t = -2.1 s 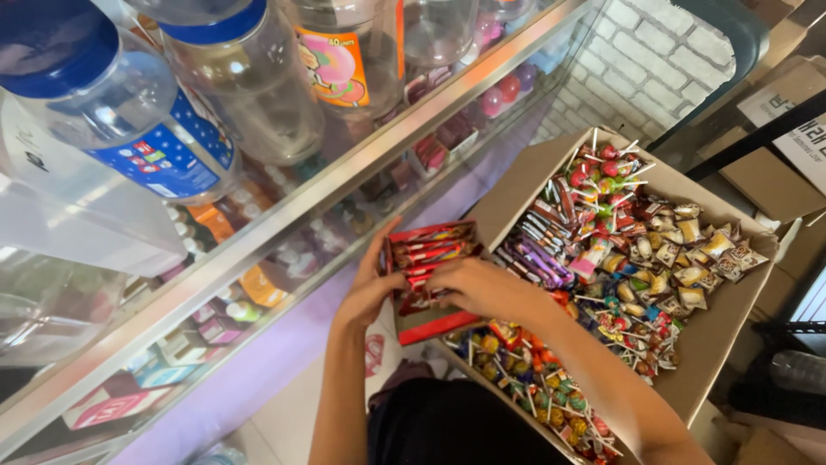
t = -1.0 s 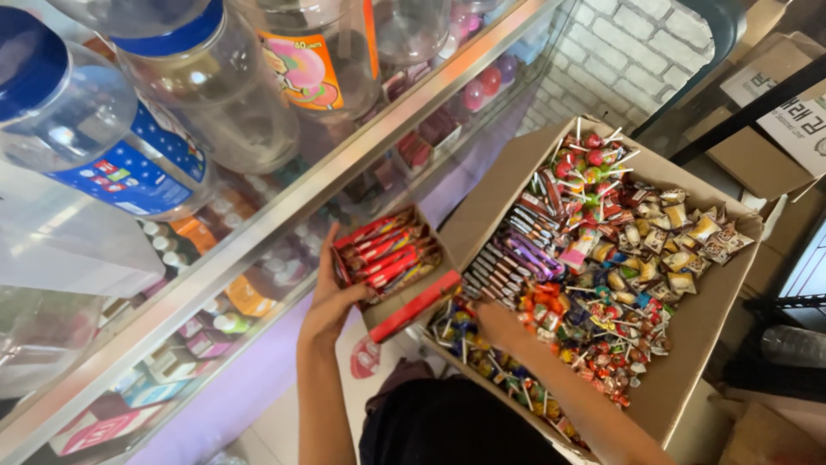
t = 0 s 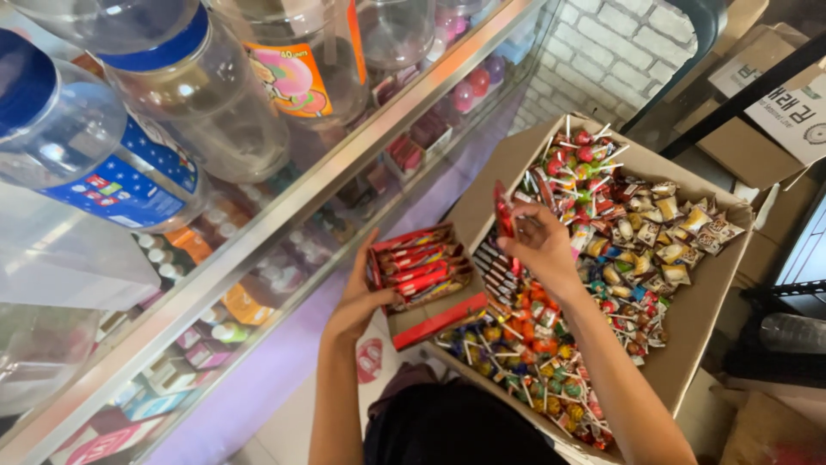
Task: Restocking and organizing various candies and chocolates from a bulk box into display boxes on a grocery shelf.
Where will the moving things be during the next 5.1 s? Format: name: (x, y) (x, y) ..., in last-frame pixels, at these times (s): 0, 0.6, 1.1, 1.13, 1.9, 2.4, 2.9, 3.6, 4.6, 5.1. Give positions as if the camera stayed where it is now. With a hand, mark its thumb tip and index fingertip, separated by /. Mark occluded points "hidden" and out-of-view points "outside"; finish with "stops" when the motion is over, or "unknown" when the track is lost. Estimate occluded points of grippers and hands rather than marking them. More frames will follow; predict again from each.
red candy display box: (427, 284) (439, 285) (456, 287) (455, 288) (311, 420) outside outside outside outside outside
red wrapped chocolate bar: (505, 222) (437, 305) (457, 311) (456, 312) (325, 450) outside outside hidden hidden hidden
left hand: (397, 299)/(376, 228) (415, 296)/(399, 228) (422, 307)/(394, 233) (422, 309)/(391, 235) outside/(211, 424) outside outside outside outside unknown
right hand: (499, 243)/(507, 218) (461, 309)/(438, 295) (486, 274)/(482, 234) (484, 278)/(479, 234) (352, 440)/(308, 369) outside outside outside outside outside

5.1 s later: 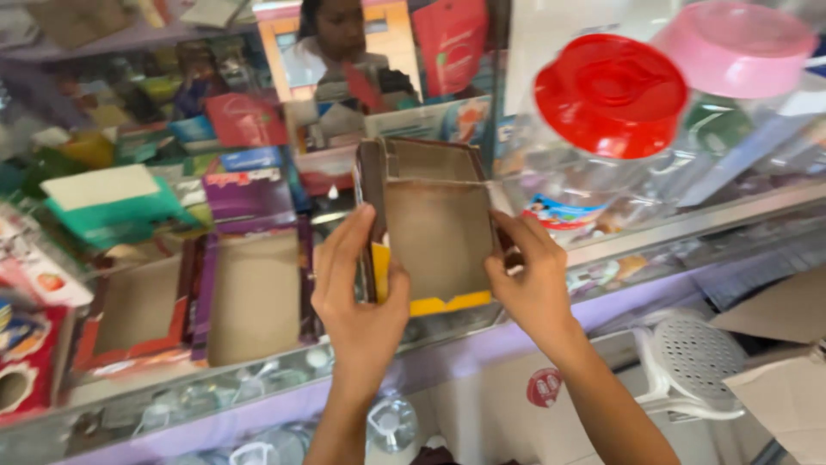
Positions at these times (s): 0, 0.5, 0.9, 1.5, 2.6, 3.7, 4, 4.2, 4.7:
yellow Cloud 9 display box: (432, 239) (746, 357) outside outside outside (819, 331) outside (822, 360) outside
left hand: (388, 262)/(368, 208) (693, 303)/(676, 231) outside outside (803, 274)/(796, 282) (800, 276)/(791, 285) (814, 291)/(807, 299) (799, 301)/(796, 303) (809, 295)/(805, 301)
right hand: (495, 255)/(492, 208) outside outside outside outside outside outside outside outside

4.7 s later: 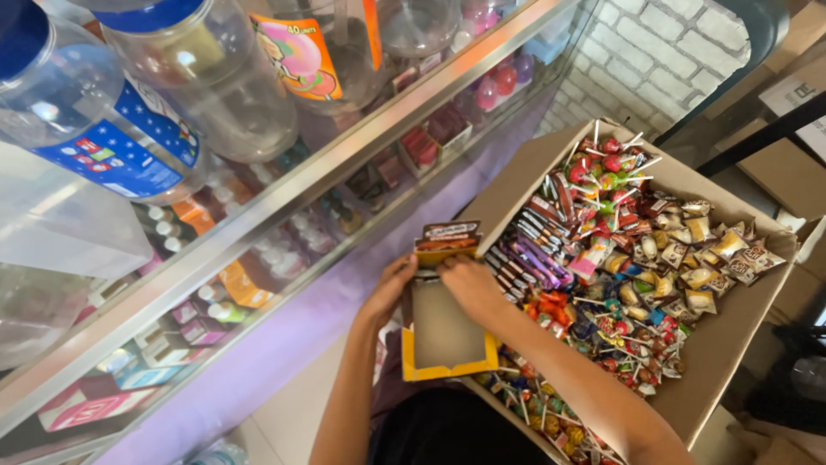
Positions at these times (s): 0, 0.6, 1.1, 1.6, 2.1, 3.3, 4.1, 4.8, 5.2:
yellow Cloud 9 display box: (448, 318) (446, 323) (430, 312) (448, 321) (450, 326) (442, 324) (448, 327) (444, 318) (444, 305)
Cloud 9 chocolate bar: hidden hidden hidden (505, 246) (428, 291) (435, 287) (421, 289) (421, 281) (435, 271)
Cloud 9 chocolate bar: hidden hidden hidden hidden hidden hidden (427, 304) (429, 294) (439, 283)
left hand: (413, 258)/(426, 257) (418, 278)/(418, 265) (399, 272)/(400, 264) (417, 278)/(420, 267) (417, 279)/(425, 262) (418, 287)/(420, 262) (418, 288)/(421, 266) (429, 299)/(409, 255) (425, 290)/(411, 256)
right hand: (451, 281)/(448, 276) (457, 261)/(456, 254) (487, 306)/(482, 284) (513, 245)/(516, 236) (442, 293)/(429, 279) (489, 299)/(495, 291) (445, 310)/(442, 301) (445, 287)/(442, 281) (497, 281)/(496, 272)

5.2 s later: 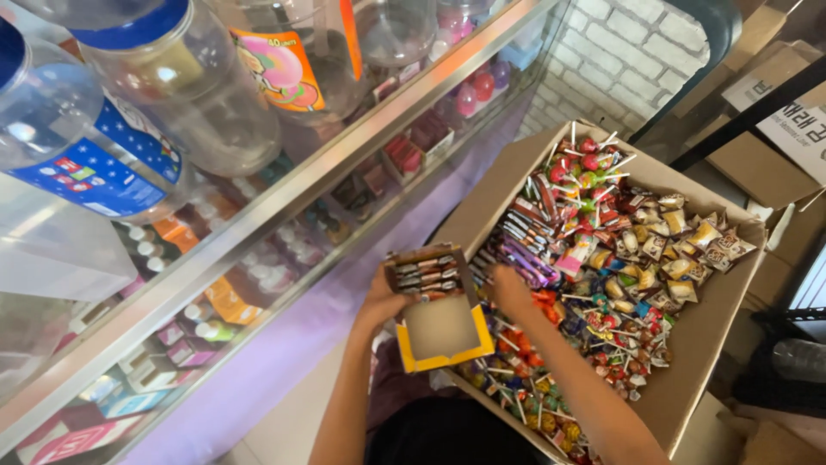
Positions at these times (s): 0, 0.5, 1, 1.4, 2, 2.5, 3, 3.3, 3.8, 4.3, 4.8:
Cloud 9 chocolate bar: hidden (493, 267) (438, 287) (425, 293) (442, 289) (440, 288) (442, 289) (443, 291) stops
Cloud 9 chocolate bar: hidden hidden hidden hidden hidden hidden (500, 255) (437, 289) (428, 307) (444, 307) (443, 305)
left hand: (417, 297)/(401, 264) (417, 293)/(400, 257) (423, 284)/(410, 251) (424, 278)/(403, 239) (418, 294)/(401, 245) (420, 292)/(400, 243) (420, 292)/(401, 238) (420, 291)/(401, 241) (427, 289)/(384, 235) (422, 303)/(395, 236) (424, 303)/(397, 238)
right hand: (487, 285)/(485, 276) (499, 272)/(506, 266) (452, 296)/(440, 275) (441, 293)/(432, 283) (494, 271)/(494, 255) (486, 286)/(487, 278) (505, 255)/(511, 239) (451, 298)/(447, 278) (441, 315)/(429, 298) (485, 254)/(487, 249) (493, 301)/(492, 273)

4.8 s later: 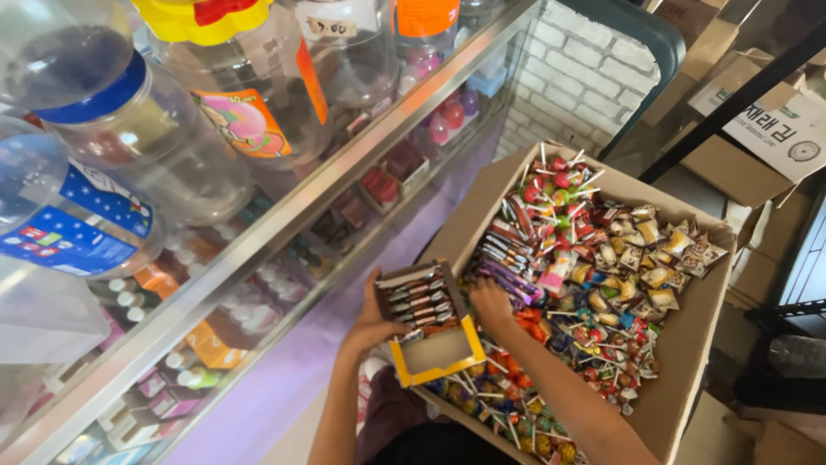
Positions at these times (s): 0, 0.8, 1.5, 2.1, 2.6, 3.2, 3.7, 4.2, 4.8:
yellow Cloud 9 display box: (429, 324) (431, 324) (428, 323) (432, 322) (426, 319) (384, 346) outside outside outside
Cloud 9 chocolate bar: (416, 288) (414, 282) (418, 288) (420, 293) (414, 278) (361, 293) outside outside outside
Cloud 9 chocolate bar: (418, 301) (418, 292) (420, 301) (422, 303) (417, 288) (367, 307) outside outside outside
Cloud 9 chocolate bar: (422, 311) (421, 303) (411, 315) (425, 313) (420, 300) (371, 321) outside outside outside
Cloud 9 chocolate bar: (427, 320) (425, 314) (428, 318) (430, 322) (423, 310) (377, 333) outside outside outside
Cloud 9 chocolate bar: (427, 331) (431, 322) (434, 327) (437, 332) (426, 320) (382, 344) outside outside outside
Cloud 9 chocolate bar: hidden (480, 288) (417, 343) (440, 341) (433, 330) (393, 364) outside outside outside
left hand: (408, 330)/(377, 266) (409, 328)/(379, 268) (410, 328)/(363, 269) (415, 340)/(365, 273) (409, 339)/(369, 269) (359, 376)/(303, 305) outside outside outside
right hand: (480, 320)/(476, 293) (490, 290)/(480, 272) (439, 339)/(438, 335) (454, 288)/(452, 284) (465, 291)/(463, 274) (412, 340)/(413, 276) outside outside outside

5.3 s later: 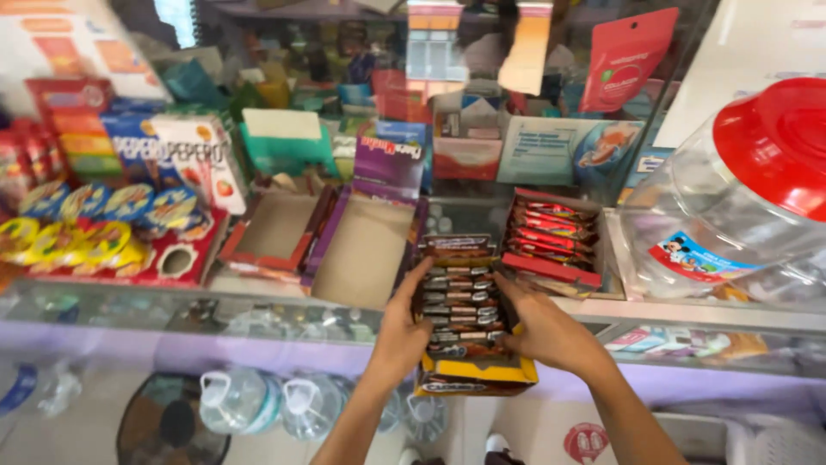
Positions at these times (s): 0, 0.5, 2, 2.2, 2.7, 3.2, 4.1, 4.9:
yellow Cloud 9 display box: (467, 316) (450, 295) (480, 229) (472, 230) (477, 232) (477, 232) hidden hidden
Cloud 9 chocolate bar: (458, 273) (446, 252) (477, 200) (469, 198) (470, 202) (470, 202) hidden hidden
Cloud 9 chocolate bar: (458, 285) (446, 265) (477, 211) (476, 212) (471, 214) (471, 214) hidden hidden
Cloud 9 chocolate bar: (458, 298) (443, 277) hidden hidden (472, 226) (472, 226) hidden hidden
Cloud 9 chocolate bar: (460, 313) (443, 291) hidden hidden (473, 237) (473, 237) hidden hidden
Cloud 9 chocolate bar: (461, 324) (444, 309) hidden hidden (476, 248) (476, 248) hidden hidden
Cloud 9 chocolate bar: (463, 340) (446, 326) hidden hidden (480, 259) (480, 259) hidden hidden
purple Choco Mucho display box: (365, 245) (365, 245) (365, 245) (365, 245) (367, 245) (373, 276) outside outside
left hand: (426, 325)/(432, 259) (410, 307)/(410, 235) (476, 258)/(496, 241) (472, 250)/(489, 219) (336, 275)/(325, 241) (306, 267)/(272, 216) outside outside
right hand: (502, 342)/(497, 271) (488, 324)/(491, 259) (476, 297)/(476, 286) (464, 288)/(465, 268) (373, 276)/(381, 243) (428, 309)/(415, 262) outside outside

